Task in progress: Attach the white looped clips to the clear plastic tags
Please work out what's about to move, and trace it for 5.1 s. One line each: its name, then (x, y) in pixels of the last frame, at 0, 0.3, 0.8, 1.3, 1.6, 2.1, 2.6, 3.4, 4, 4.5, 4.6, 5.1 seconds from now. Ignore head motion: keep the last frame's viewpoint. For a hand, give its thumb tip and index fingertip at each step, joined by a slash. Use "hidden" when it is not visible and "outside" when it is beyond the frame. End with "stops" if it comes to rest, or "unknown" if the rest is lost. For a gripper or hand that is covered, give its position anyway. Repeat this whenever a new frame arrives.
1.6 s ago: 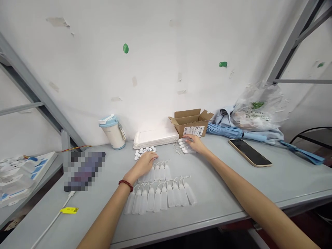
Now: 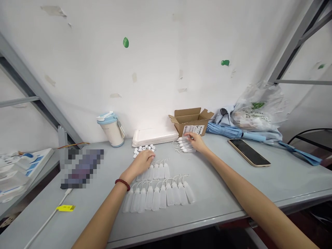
clear plastic dropper bottle: (167, 170) (167, 170) (167, 170) (167, 170) (168, 171) (171, 161) (166, 157) (169, 161) (170, 162) (168, 161) stops
small white cap: hidden hidden (151, 152) (149, 153) (150, 153) (154, 156) (159, 154) (163, 160) (164, 161) (163, 160) stops
left hand: (153, 156)/(157, 160) (151, 155)/(156, 157) (150, 153)/(154, 153) (150, 154)/(152, 149) (152, 155)/(154, 150) (157, 157)/(156, 154) (160, 154)/(161, 151) (165, 162)/(164, 153) (166, 164)/(164, 156) (165, 157)/(165, 168) (166, 160)/(167, 167) (166, 158)/(164, 166)
right hand: (188, 138)/(183, 136) (188, 139)/(183, 136) (189, 138)/(184, 135) (170, 165)/(169, 167) (170, 172)/(166, 174) (170, 163)/(166, 164) (167, 163)/(169, 165) (168, 157)/(173, 157) stops

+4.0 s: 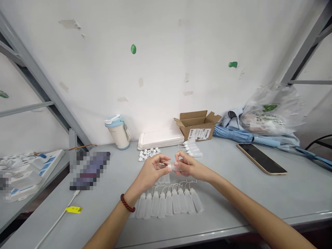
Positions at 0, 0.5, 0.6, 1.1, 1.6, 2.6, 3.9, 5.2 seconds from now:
clear plastic dropper bottle: (175, 167) (174, 167) (175, 166) (174, 164) (174, 166) (174, 162) (179, 154) (191, 144)
small white cap: (170, 166) (169, 165) (169, 165) (169, 164) (169, 166) (167, 163) (173, 155) (186, 144)
left hand: (172, 169)/(170, 161) (171, 162)/(171, 173) (172, 166)/(173, 172) (172, 163)/(170, 171) (171, 163)/(171, 170) (169, 159)/(167, 170) (165, 160)/(165, 162) (140, 161)/(142, 158)
right hand: (174, 163)/(178, 163) (174, 161)/(178, 161) (174, 161)/(177, 162) (174, 160)/(176, 162) (174, 162)/(175, 163) (172, 164)/(172, 163) (182, 146)/(185, 156) (194, 144)/(194, 142)

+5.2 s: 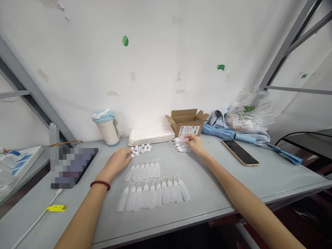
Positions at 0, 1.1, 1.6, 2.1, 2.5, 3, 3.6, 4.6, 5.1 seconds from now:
clear plastic dropper bottle: (157, 169) (158, 170) (163, 157) (157, 161) (158, 159) (161, 158) (162, 159) (161, 160) (162, 157)
small white cap: (132, 154) (145, 154) (151, 155) (154, 155) (156, 155) (157, 158) (158, 158) (158, 160) (156, 157)
left hand: (131, 156)/(133, 154) (147, 155)/(148, 153) (155, 157)/(154, 155) (155, 156)/(155, 153) (155, 154)/(155, 153) (158, 160)/(156, 157) (160, 160)/(158, 159) (160, 156)/(157, 168) (161, 159)/(158, 162)
right hand: (184, 140)/(184, 139) (158, 176)/(156, 174) (161, 162)/(159, 163) (161, 168)/(159, 172) (161, 163)/(162, 165) (165, 153)/(164, 154) (163, 153)/(165, 156) (162, 154)/(164, 157) (165, 154)/(166, 160)

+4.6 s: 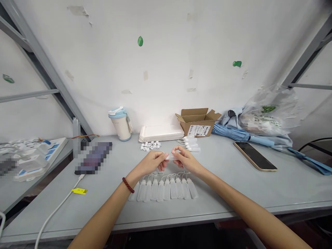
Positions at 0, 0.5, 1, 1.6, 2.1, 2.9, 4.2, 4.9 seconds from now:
clear plastic dropper bottle: (172, 157) (172, 154) (173, 153) (174, 155) (180, 143) (192, 138) stops
small white cap: (168, 157) (166, 154) (167, 153) (169, 156) (175, 142) (186, 138) stops
small white cap: hidden hidden hidden hidden hidden (148, 148) (148, 150) (154, 151)
left hand: (170, 153)/(167, 165) (171, 155)/(167, 159) (168, 150)/(167, 163) (171, 156)/(169, 166) (159, 143)/(160, 151) (149, 150)/(152, 149) (147, 151)/(151, 150) (154, 151)/(157, 149)
right hand: (172, 151)/(173, 154) (174, 152)/(176, 157) (175, 150)/(176, 157) (174, 152)/(182, 160) (182, 140)/(186, 149) (196, 139)/(195, 136) (192, 141)/(190, 140) (172, 169)/(159, 168)

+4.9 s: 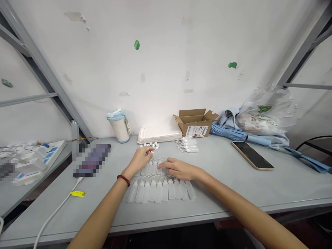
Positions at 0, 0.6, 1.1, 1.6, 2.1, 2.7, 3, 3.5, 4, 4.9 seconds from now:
clear plastic dropper bottle: (160, 168) (166, 166) (165, 158) (165, 158) (167, 158) (169, 158) (168, 159) (169, 158) (169, 157) (168, 153)
small white cap: (152, 152) (152, 152) (159, 153) (162, 155) (164, 156) (165, 156) (165, 157) (165, 157) (165, 157) (163, 154)
left hand: (152, 153)/(155, 150) (152, 153)/(156, 150) (161, 153)/(161, 150) (163, 155)/(164, 152) (165, 157)/(164, 156) (165, 156)/(165, 154) (166, 156)/(165, 162) (166, 154)/(163, 165) (167, 155)/(165, 161) (164, 150)/(163, 161)
right hand: (170, 170)/(157, 170) (167, 170)/(163, 172) (167, 168)/(162, 165) (168, 170)/(166, 168) (170, 162)/(170, 163) (169, 156)/(173, 157) (169, 156)/(173, 157) (170, 155)/(173, 158) (170, 153)/(172, 155) (171, 153)/(170, 152)

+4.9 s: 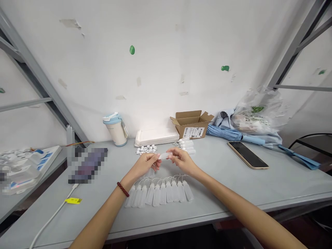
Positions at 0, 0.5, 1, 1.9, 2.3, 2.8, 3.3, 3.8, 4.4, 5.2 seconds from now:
clear plastic dropper bottle: (165, 156) (165, 158) (165, 156) (166, 159) (170, 151) (188, 142) stops
small white cap: (160, 157) (160, 158) (159, 157) (161, 160) (164, 151) (182, 142) stops
left hand: (161, 153)/(161, 163) (163, 161)/(161, 163) (161, 153)/(161, 164) (162, 161)/(159, 168) (157, 156)/(159, 156) (142, 151)/(145, 152) (142, 151)/(145, 153) (140, 153)/(142, 151) (142, 155)/(146, 153) (147, 153)/(147, 153)
right hand: (168, 156)/(167, 154) (168, 157)/(168, 159) (168, 155)/(168, 157) (169, 155)/(173, 162) (173, 147)/(176, 154) (193, 142)/(193, 141) (194, 148)/(192, 145) (194, 150)/(195, 146) (179, 149)/(178, 150) (163, 170)/(155, 174)

